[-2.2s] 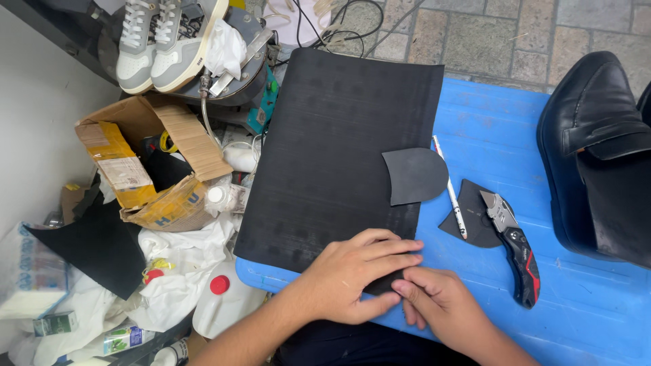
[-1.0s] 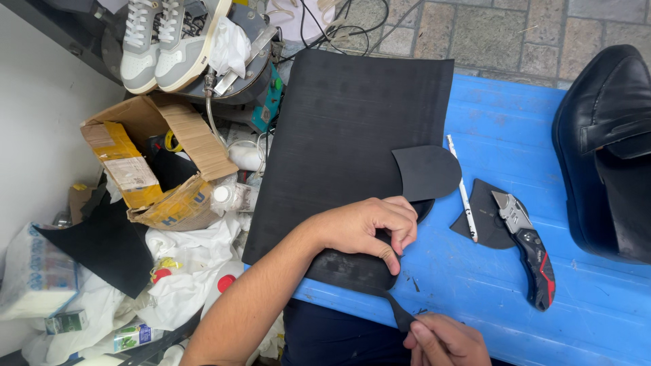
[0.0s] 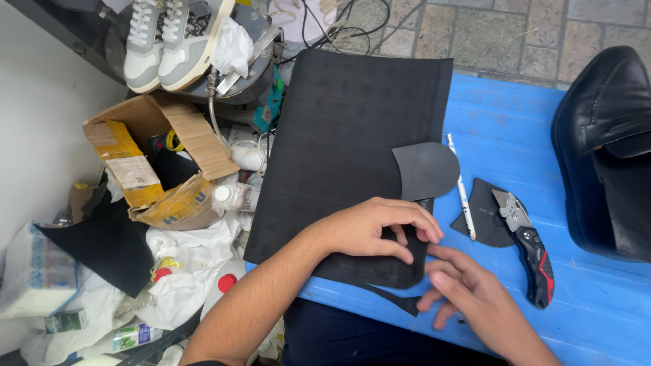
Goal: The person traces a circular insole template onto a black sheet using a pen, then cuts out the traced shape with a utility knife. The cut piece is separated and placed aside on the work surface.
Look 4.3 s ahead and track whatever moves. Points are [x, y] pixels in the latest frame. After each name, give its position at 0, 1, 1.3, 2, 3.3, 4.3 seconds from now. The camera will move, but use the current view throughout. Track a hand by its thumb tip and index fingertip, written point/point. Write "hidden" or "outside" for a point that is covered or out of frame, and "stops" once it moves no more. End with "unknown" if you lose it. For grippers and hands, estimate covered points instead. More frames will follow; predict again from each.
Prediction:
dark grey heel-shaped template: [427, 170] [427, 170] [427, 170] [436, 170] [481, 154] [481, 154]
left hand: [410, 257]/[430, 240] [411, 280]/[429, 228] [402, 294]/[426, 237] [424, 205]/[423, 139] [425, 272]/[434, 219] [429, 253]/[423, 232]
right hand: [433, 278]/[423, 255] [423, 269]/[415, 261] [417, 273]/[414, 263] [407, 273]/[415, 273] [435, 258]/[435, 251] [441, 249]/[436, 237]

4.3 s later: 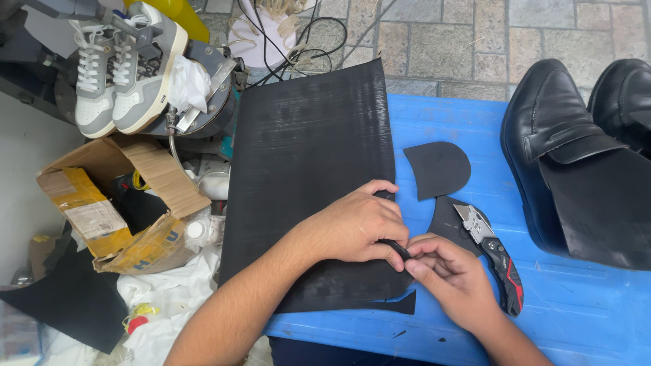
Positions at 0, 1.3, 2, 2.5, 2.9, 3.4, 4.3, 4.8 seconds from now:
large black rubber sheet: [310, 185] [312, 186] [313, 184] [310, 185] [303, 187] [312, 190] [314, 192] [306, 202]
left hand: [402, 274]/[395, 253] [404, 262]/[408, 253] [407, 270]/[396, 262] [408, 267]/[403, 260] [409, 268]/[399, 250] [394, 271]/[399, 252] [420, 261]/[416, 251] [417, 333]/[393, 263]
right hand: [416, 266]/[409, 254] [396, 267]/[391, 262] [398, 277]/[402, 276] [397, 282]/[403, 286] [392, 280]/[399, 285] [389, 272]/[395, 275] [393, 286]/[404, 294] [408, 273]/[397, 261]

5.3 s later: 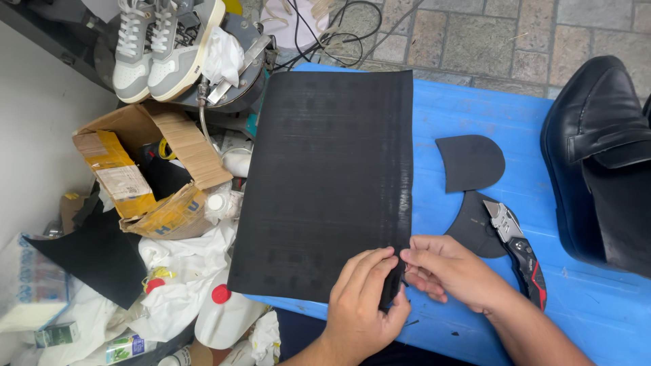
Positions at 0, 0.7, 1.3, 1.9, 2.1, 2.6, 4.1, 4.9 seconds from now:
large black rubber sheet: [325, 185] [332, 181] [336, 176] [341, 177] [344, 177] [348, 185] [340, 170] [342, 169]
dark grey heel-shaped template: [471, 163] [471, 163] [471, 163] [471, 163] [471, 163] [471, 163] [396, 244] [409, 245]
left hand: [402, 285]/[393, 258] [376, 249]/[385, 247] [378, 265]/[378, 261] [309, 245]/[302, 260] [299, 248]/[294, 261] [336, 282]/[325, 205] [371, 287]/[374, 204] [379, 285]/[373, 210]
right hand: [404, 250]/[415, 270] [397, 255]/[401, 269] [408, 254]/[401, 264] [398, 242]/[381, 245] [403, 239]/[387, 244] [425, 221]/[411, 232] [416, 248]/[421, 225] [438, 243]/[450, 215]

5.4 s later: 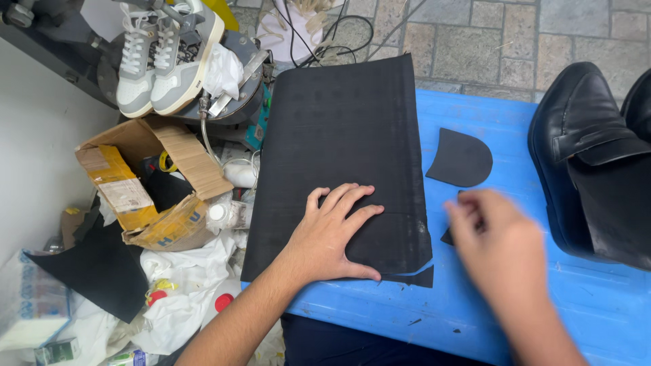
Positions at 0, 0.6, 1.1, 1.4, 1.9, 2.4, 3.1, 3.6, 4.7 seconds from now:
large black rubber sheet: [341, 171] [345, 161] [346, 149] [322, 179] [321, 173] [314, 167] [306, 164] [308, 164] [307, 157]
black and red utility knife: [522, 248] [522, 248] [522, 248] [522, 248] [517, 239] [512, 230] [469, 241] [438, 198] [420, 186]
left hand: [381, 285]/[381, 209] [247, 183]/[267, 198] [246, 198]/[242, 203] [230, 252]/[204, 255] [325, 231]/[318, 190] [425, 192]/[413, 162] [421, 164]/[419, 153] [423, 163]/[420, 147] [425, 158]/[419, 144]
right hand: [451, 208]/[464, 198] [410, 223]/[404, 206] [454, 171]/[453, 153] [456, 159]/[452, 140] [444, 171]/[438, 154] [494, 236]/[515, 210] [467, 270]/[462, 230] [437, 215]/[442, 191] [420, 203]/[422, 177]

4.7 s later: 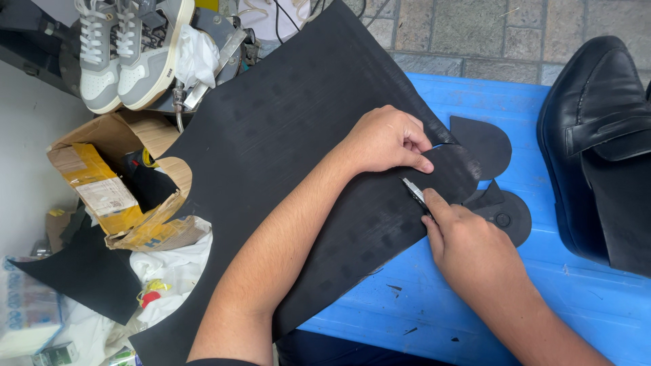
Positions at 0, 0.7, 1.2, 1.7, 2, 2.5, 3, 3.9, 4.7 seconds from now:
black and red utility knife: [425, 203] [446, 228] [460, 244] [479, 255] [433, 204] [425, 203] [425, 209] [486, 272] [527, 296]
left hand: [431, 171]/[424, 153] [433, 173]/[428, 156] [433, 171]/[429, 156] [433, 170]/[428, 154] [434, 172]/[428, 153] [432, 171]/[426, 153] [432, 171]/[428, 153] [433, 172]/[421, 155] [435, 223]/[466, 172]
right hand: [426, 222]/[428, 192] [445, 250]/[452, 218] [461, 269]/[467, 234] [475, 271]/[481, 239] [429, 219]/[433, 193] [422, 215]/[429, 194] [427, 225]/[430, 199] [477, 285]/[486, 260] [420, 234]/[411, 235]

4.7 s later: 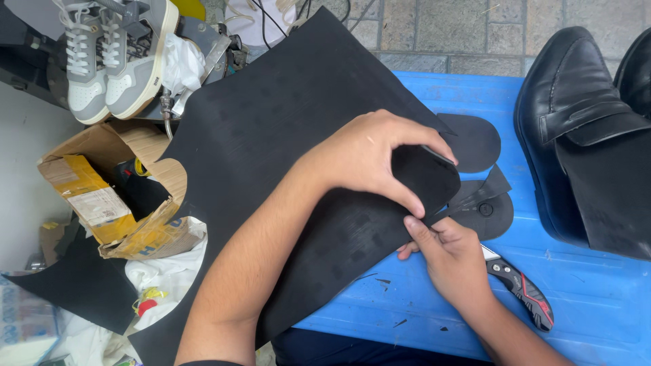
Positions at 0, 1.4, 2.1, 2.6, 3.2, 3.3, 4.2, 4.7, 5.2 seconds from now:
dark grey heel-shaped template: [473, 142] [473, 142] [473, 142] [473, 142] [473, 142] [473, 142] [440, 107] [471, 152] [465, 160]
black heel-shaped rubber cutout: [425, 178] [390, 121] [429, 181] [430, 164] [393, 272] [420, 260] [477, 174] [472, 159] [468, 156]
left hand: [418, 209]/[445, 157] [399, 89]/[379, 105] [414, 121]/[411, 89] [416, 144]/[405, 83] [424, 133]/[397, 69] [418, 125]/[392, 63] [420, 86]/[424, 66] [467, 173]/[465, 111] [456, 202]/[459, 120]
right hand: [409, 223]/[401, 225] [410, 222]/[408, 222] [431, 177]/[439, 173] [447, 141]/[433, 147] [400, 269]/[401, 288] [418, 279]/[412, 286] [510, 181]/[511, 164] [511, 169]/[492, 154] [489, 173]/[485, 157]

